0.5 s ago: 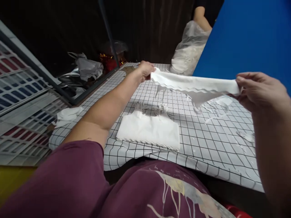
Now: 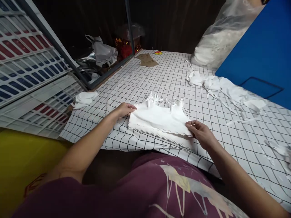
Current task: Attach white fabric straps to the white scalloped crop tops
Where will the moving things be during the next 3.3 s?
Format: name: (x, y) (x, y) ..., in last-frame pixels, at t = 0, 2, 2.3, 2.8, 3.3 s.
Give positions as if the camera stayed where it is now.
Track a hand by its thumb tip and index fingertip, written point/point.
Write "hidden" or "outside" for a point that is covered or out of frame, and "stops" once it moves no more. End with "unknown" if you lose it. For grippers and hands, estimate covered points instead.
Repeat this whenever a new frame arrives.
white scalloped crop top: (161, 119) (191, 120) stops
white crop top with thin straps: (236, 95) (246, 117) (256, 122) (275, 111) outside
left hand: (138, 110)/(136, 109) (206, 108)/(205, 107) (226, 108)/(225, 104) (245, 98)/(238, 96) (261, 95)/(257, 100)

